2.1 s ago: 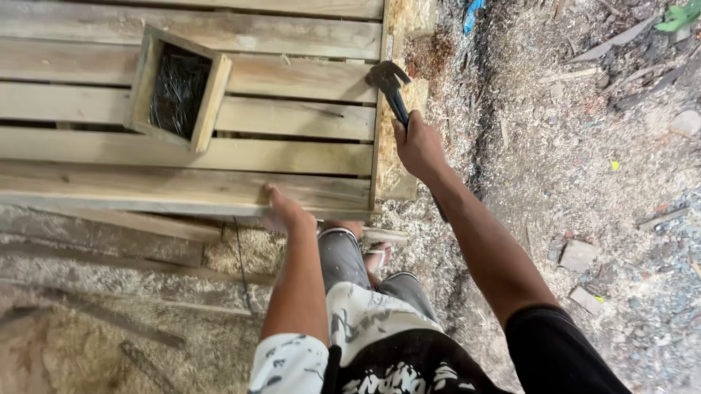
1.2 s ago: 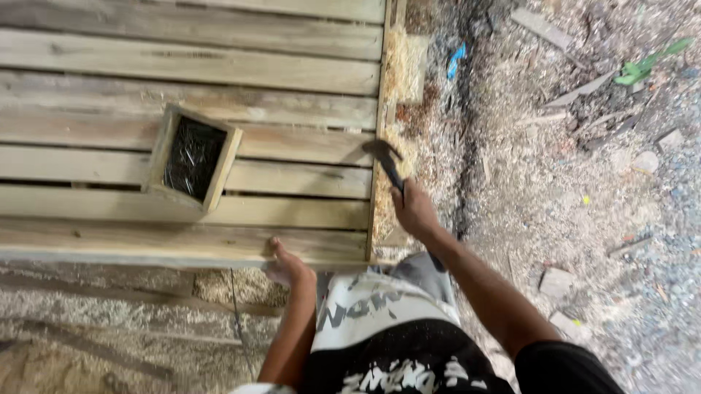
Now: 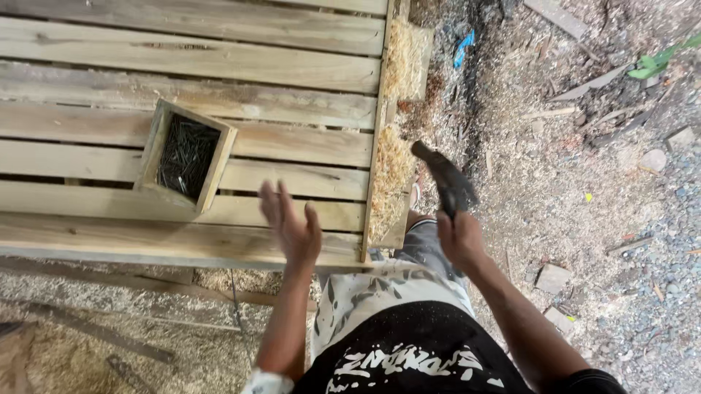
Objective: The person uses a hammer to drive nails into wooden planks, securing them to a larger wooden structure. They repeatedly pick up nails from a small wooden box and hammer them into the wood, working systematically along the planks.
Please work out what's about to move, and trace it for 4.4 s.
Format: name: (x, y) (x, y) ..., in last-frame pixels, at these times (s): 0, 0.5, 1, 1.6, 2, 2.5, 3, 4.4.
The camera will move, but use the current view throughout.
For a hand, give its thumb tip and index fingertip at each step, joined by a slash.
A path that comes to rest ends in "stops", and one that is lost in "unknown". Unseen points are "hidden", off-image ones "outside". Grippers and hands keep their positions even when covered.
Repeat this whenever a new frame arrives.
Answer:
claw hammer: (449, 192) (420, 152) (402, 133) (394, 126) (429, 84) (424, 66) (420, 88) (438, 83)
left hand: (308, 203)/(276, 179) (341, 133)/(323, 102) (340, 133)/(323, 102) (343, 129)/(325, 100) (347, 118)/(329, 83) (348, 118)/(329, 86) (347, 113)/(329, 80) (348, 66)/(341, 40)
right hand: (444, 214)/(442, 224) (412, 160)/(408, 168) (404, 160)/(419, 142) (399, 153)/(408, 154) (424, 120)/(431, 113) (419, 110)/(425, 117) (411, 114)/(417, 106) (442, 84)/(450, 80)

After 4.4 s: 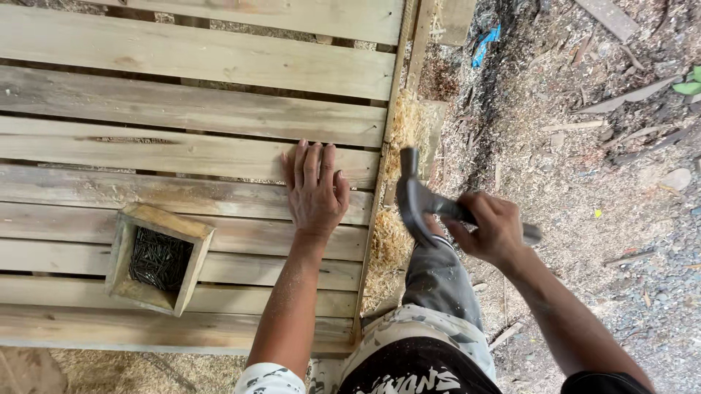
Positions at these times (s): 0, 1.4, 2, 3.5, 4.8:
claw hammer: (444, 207) (490, 203) (407, 150) (445, 87) (429, 48)
left hand: (338, 172)/(329, 144) (341, 179)/(329, 150) (337, 179)/(327, 149) (356, 120)/(336, 76) (356, 66)/(337, 21)
right hand: (447, 211)/(458, 204) (453, 238)/(452, 227) (414, 180)/(424, 177) (429, 135)/(434, 132) (439, 75)/(445, 77)

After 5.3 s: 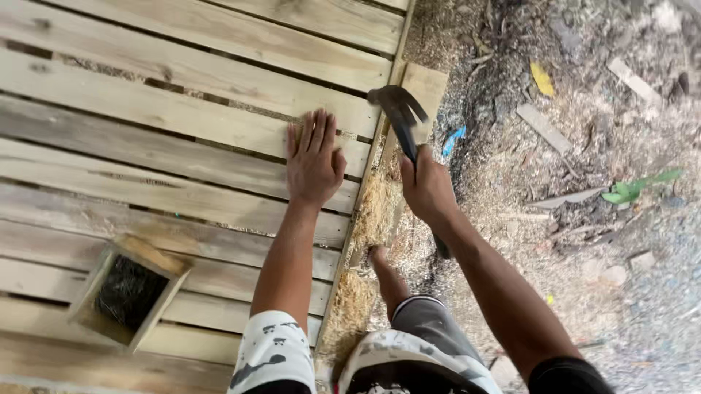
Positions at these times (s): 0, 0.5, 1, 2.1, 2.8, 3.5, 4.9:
claw hammer: (407, 136) (454, 36) (448, 34) outside outside outside outside
left hand: (337, 147)/(330, 113) (337, 144)/(329, 110) (335, 149)/(330, 117) (335, 148)/(330, 114) (338, 144)/(331, 111) (337, 145)/(329, 112) outside
right hand: (405, 158)/(411, 157) (438, 120)/(442, 123) (421, 124)/(422, 136) (459, 62)/(455, 62) (443, 61)/(444, 63) (443, 63)/(441, 66) (292, 358)/(295, 339)

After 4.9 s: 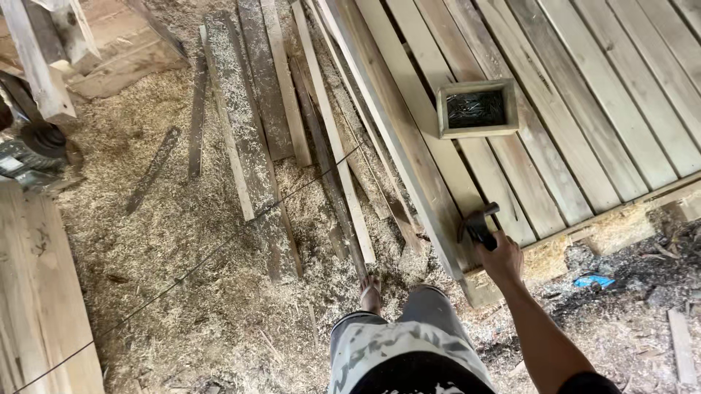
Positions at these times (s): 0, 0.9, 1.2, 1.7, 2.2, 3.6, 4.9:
claw hammer: (482, 232) (474, 112) (474, 112) (474, 112) (490, 148) outside outside
small wooden box of nails: (478, 108) (478, 108) (470, 72) outside outside outside outside
pale yellow wooden plank: (440, 74) (440, 74) (440, 74) (440, 74) (440, 74) (440, 74) outside
left hand: (285, 347)/(287, 348) (278, 152)/(279, 164) (263, 133)/(264, 147) (242, 72)/(238, 82) (261, 77)/(259, 84) outside outside
right hand: (479, 248)/(491, 240) (486, 172)/(489, 189) (473, 125)/(466, 137) (422, 6)/(427, 4) (476, 187)/(507, 207) outside outside

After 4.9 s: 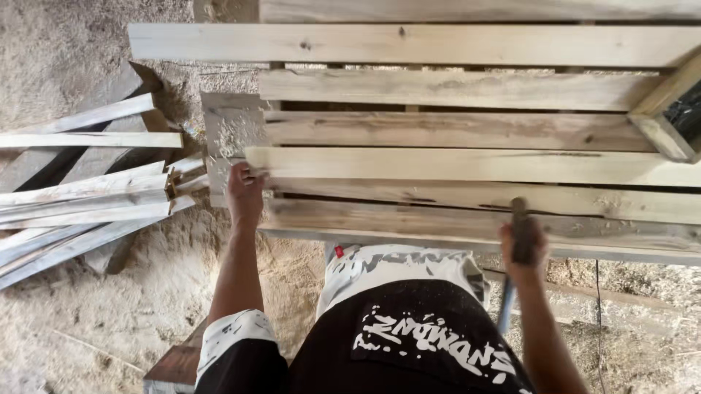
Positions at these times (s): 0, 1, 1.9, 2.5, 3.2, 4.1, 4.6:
claw hammer: (519, 250) (411, 234) (424, 251) (558, 286) (616, 305) (503, 265) (321, 255)
pale yellow wooden plank: (460, 165) (469, 136) stops
wooden plank with dark streak: (466, 196) (463, 196) (484, 176) stops
left hand: (269, 175)/(251, 161) (267, 159)/(271, 170) (264, 156)/(254, 162) (606, 138)/(594, 142) (698, 95)/(696, 91) (357, 208)/(360, 205) (283, 176)/(283, 175)
right hand: (521, 213)/(520, 216) (418, 227)/(431, 227) (423, 244)/(423, 246) (499, 266)/(498, 262) (547, 285)/(548, 284) (479, 263)/(482, 254) (358, 251)/(364, 237)

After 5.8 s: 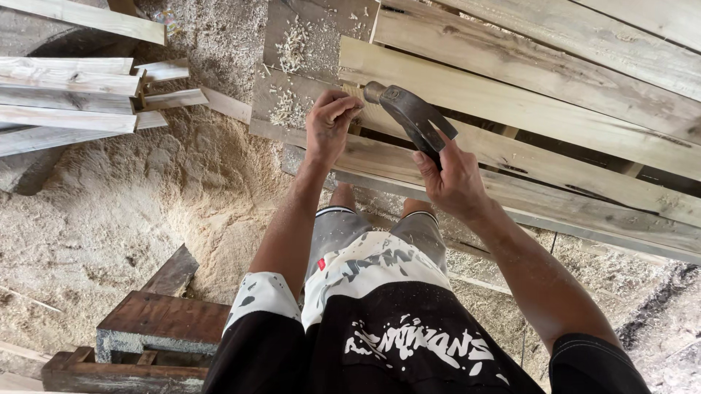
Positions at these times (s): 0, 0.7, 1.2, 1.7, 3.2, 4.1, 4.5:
claw hammer: (425, 134) (411, 144) (399, 132) (561, 224) (619, 249) (505, 123) (484, 85)
left hand: (358, 106)/(360, 103) (358, 105)/(360, 100) (355, 109)/(360, 104) (481, 61)/(488, 60) (623, 158)/(619, 156) (376, 60)/(382, 57) (378, 58)/(384, 56)
right hand: (417, 154)/(425, 127) (412, 160)/(421, 140) (402, 155)/(416, 147) (551, 234)/(546, 234) (606, 262)/(604, 259) (484, 143)/(492, 135) (464, 110)/(473, 102)

